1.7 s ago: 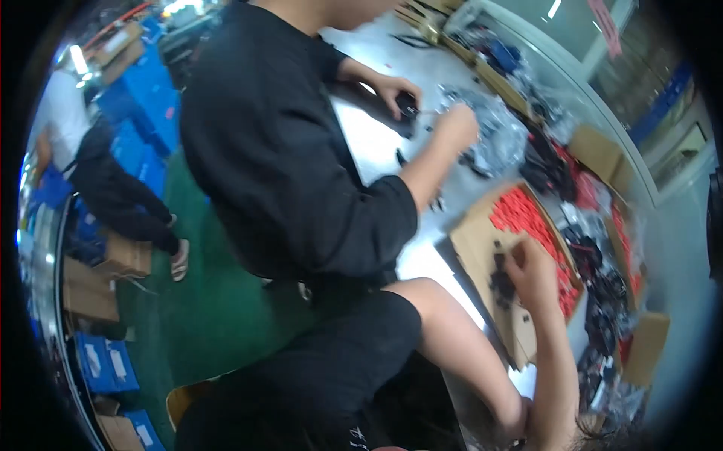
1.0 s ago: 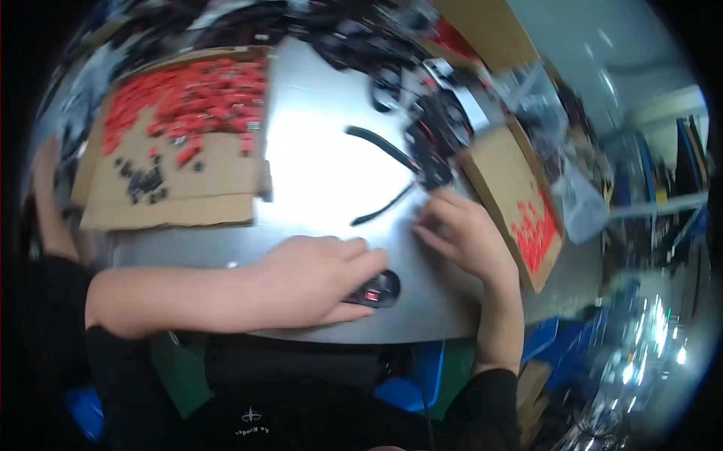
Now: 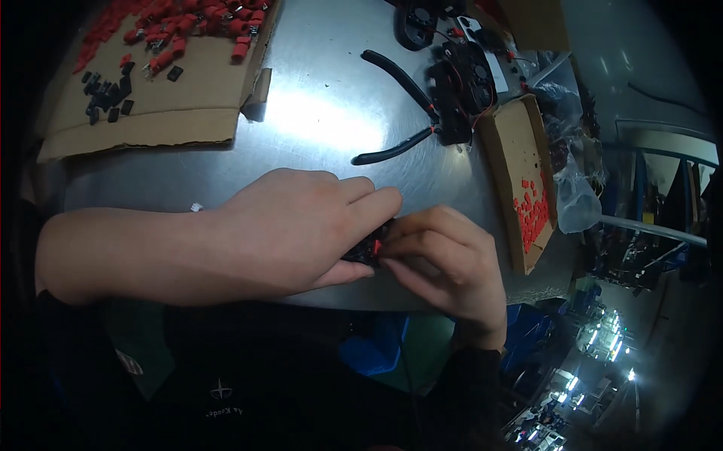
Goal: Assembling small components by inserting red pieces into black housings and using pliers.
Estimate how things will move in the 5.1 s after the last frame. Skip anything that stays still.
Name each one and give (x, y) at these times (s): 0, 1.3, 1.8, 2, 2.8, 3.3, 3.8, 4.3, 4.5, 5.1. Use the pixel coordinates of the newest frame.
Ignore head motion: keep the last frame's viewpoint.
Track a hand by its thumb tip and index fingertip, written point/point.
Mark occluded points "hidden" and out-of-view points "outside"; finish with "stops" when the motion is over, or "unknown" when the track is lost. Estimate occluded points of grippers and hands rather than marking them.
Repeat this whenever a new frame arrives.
black oval plastic housing: (364, 245) (377, 231) (378, 242) (373, 248) (379, 238) (379, 229) (382, 230) (380, 225) (384, 226) (392, 235)
black-handled pliers: (411, 114) (389, 100) (502, 271) (510, 281) (484, 266) (485, 259) (498, 241) (490, 257) (465, 254) (458, 228)
small red plastic piece: (376, 245) (376, 238) (376, 247) hidden hidden hidden (380, 238) (385, 232) (386, 235) hidden
left hand: (355, 272)/(369, 224) (366, 256)/(376, 203) (361, 265)/(374, 213) (356, 265)/(374, 218) (359, 256)/(387, 200) (359, 255)/(381, 200) (363, 256)/(373, 206) (367, 254)/(391, 190) (371, 252)/(393, 191) (366, 252)/(371, 197)
right hand: (392, 265)/(391, 250) (378, 111)/(414, 48) (606, 325)/(533, 260) (565, 352)/(483, 273) (570, 348)/(505, 268) (568, 330)/(479, 261) (590, 301)/(511, 240) (582, 398)/(558, 192) (551, 414)/(500, 197) (568, 348)/(468, 168)

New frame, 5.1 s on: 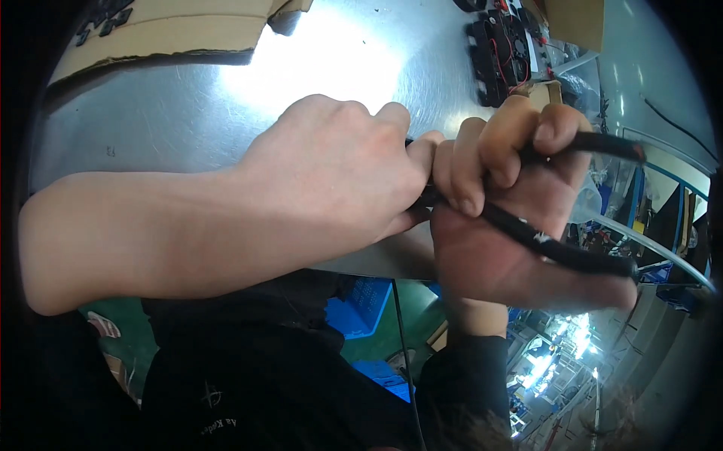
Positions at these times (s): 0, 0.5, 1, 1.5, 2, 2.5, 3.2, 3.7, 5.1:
black oval plastic housing: (420, 194) (443, 186) (421, 206) (424, 192) (410, 204) (390, 214) (395, 216) (413, 184) (420, 187)
black-handled pliers: (520, 196) (532, 219) (528, 197) (518, 265) (529, 253) (553, 207) (600, 229) (557, 231) (535, 239)
small red plastic piece: hidden hidden hidden hidden hidden hidden (400, 239) (432, 199) (431, 200)
left hand: (388, 211)/(401, 148) (391, 211)/(424, 141) (385, 212)/(393, 151) (377, 206)/(420, 137) (361, 220)/(380, 160) (366, 212)/(387, 159) (370, 223)/(378, 154) (379, 214)/(402, 148) (359, 212)/(393, 153)
right hand: (620, 337)/(555, 134) (615, 351)/(572, 165) (614, 326)/(529, 142) (536, 391)/(525, 234) (602, 335)/(541, 241) (630, 270)/(527, 210) (622, 300)/(595, 262) (609, 334)/(630, 197) (605, 365)/(546, 221)

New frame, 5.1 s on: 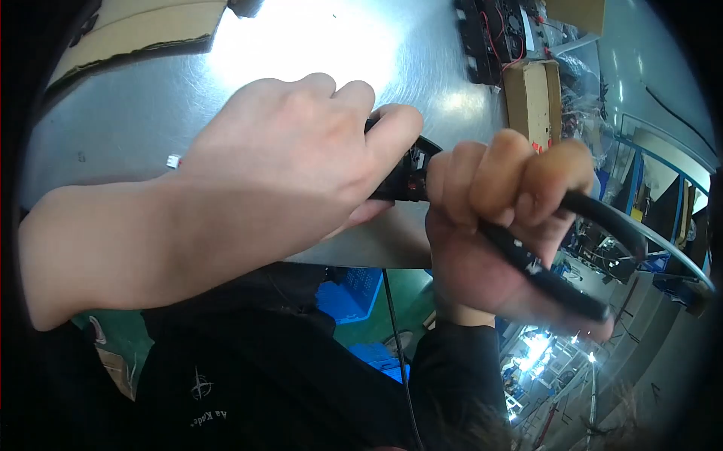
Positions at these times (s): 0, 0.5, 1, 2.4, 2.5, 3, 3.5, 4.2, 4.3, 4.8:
black oval plastic housing: (402, 169) (406, 190) (387, 195) (412, 167) (410, 163) (402, 157) (409, 181) (402, 159) (401, 155) (409, 157)
black-handled pliers: (525, 230) (556, 201) (575, 220) (543, 233) (535, 241) (543, 218) (545, 260) (540, 237) (536, 228) (536, 214)
small red plastic piece: (415, 183) (408, 197) (402, 211) (417, 175) (416, 173) (416, 169) (415, 188) (412, 170) stops
left hand: (339, 197)/(372, 134) (350, 196)/(383, 146) (353, 185)/(381, 146) (346, 179)/(391, 119) (351, 185)/(384, 122) (360, 186)/(375, 117) (357, 202)/(388, 143) (340, 183)/(384, 117) (339, 182)/(380, 115) (353, 186)/(373, 123)
right hand: (598, 374)/(538, 210) (626, 241)/(546, 202) (612, 253)/(505, 248) (589, 360)/(551, 209) (567, 375)/(538, 222) (609, 333)/(577, 198) (579, 353)/(521, 228) (601, 346)/(560, 221) (601, 343)/(556, 213) (612, 333)/(570, 184)

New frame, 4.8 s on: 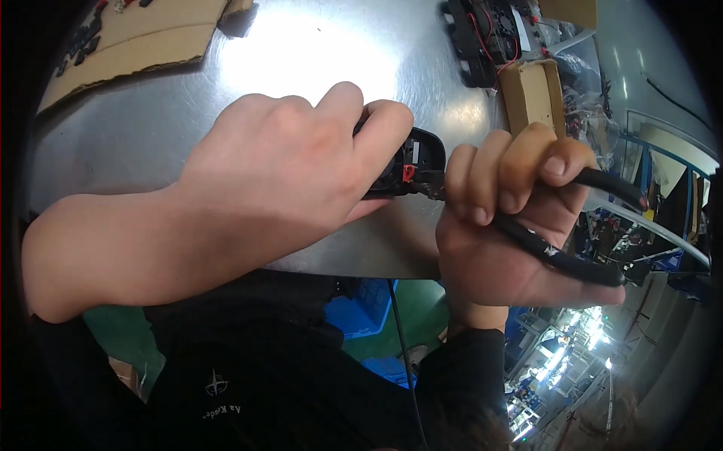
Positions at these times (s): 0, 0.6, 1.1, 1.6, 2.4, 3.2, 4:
black oval plastic housing: (400, 165) (408, 170) (384, 146) (377, 169) (405, 160) (409, 160) (396, 154)
black-handled pliers: (529, 212) (516, 256) (543, 211) (542, 157) (534, 232) (520, 221) (549, 266)
left hand: (347, 196)/(360, 132) (342, 194)/(365, 128) (356, 165)/(392, 116) (368, 197)/(383, 131) (370, 182)/(374, 123) (378, 183)/(374, 126) (367, 179)/(365, 113)
right hand: (621, 337)/(561, 175) (532, 414)/(514, 220) (586, 242)/(490, 220) (675, 213)/(489, 179) (597, 364)/(570, 204) (576, 361)/(517, 194) (586, 358)/(601, 196)

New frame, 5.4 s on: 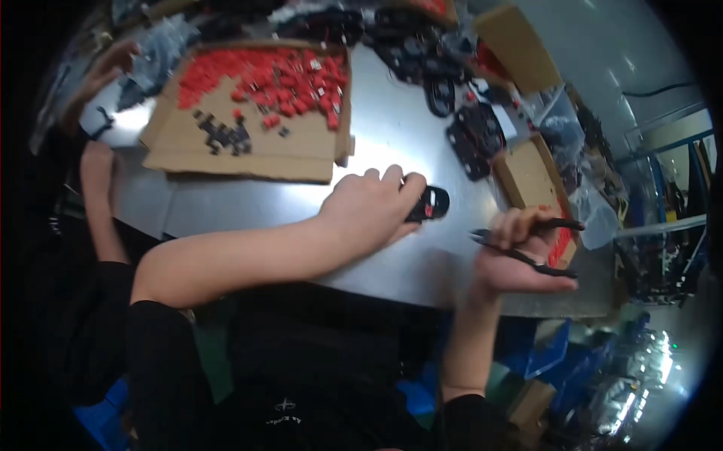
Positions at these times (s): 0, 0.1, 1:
black oval plastic housing: (424, 203) (394, 105) (332, 16)
black-handled pliers: (529, 244) (549, 230) (448, 220)
small red plastic piece: (428, 210) (399, 111) hidden
left hand: (406, 220)/(400, 180) (376, 130)/(361, 88) (316, 40)/(294, 10)
right hand: (571, 302)/(537, 213) (585, 271)/(549, 195) (429, 185)/(438, 158)

